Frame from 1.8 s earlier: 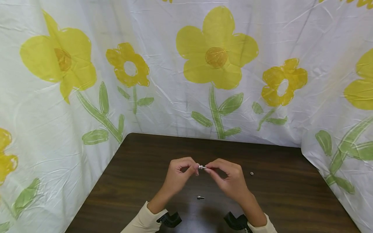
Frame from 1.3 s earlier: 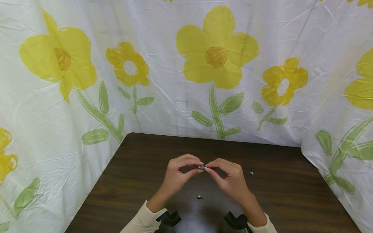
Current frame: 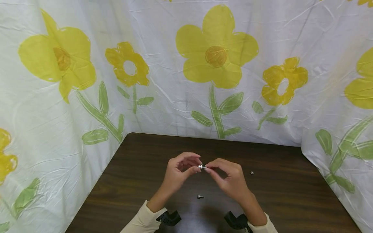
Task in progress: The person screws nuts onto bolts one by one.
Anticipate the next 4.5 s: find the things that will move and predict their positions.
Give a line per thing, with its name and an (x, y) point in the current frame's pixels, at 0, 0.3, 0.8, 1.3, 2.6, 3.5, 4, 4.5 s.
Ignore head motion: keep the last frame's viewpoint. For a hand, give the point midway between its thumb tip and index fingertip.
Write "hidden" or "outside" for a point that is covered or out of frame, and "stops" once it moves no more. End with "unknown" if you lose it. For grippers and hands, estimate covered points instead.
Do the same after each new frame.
silver bolt: (202, 167) (202, 167) (202, 167) (203, 165) (194, 170) (195, 178) stops
silver hex nut: (201, 167) (201, 167) (201, 167) (201, 165) (193, 170) hidden hidden (195, 179)
left hand: (198, 164) (199, 168) (199, 168) (198, 166) (191, 170) (193, 179) (194, 179) (206, 167)
right hand: (203, 170) (203, 170) (203, 170) (204, 168) (194, 172) (194, 180) (195, 180) (209, 175)

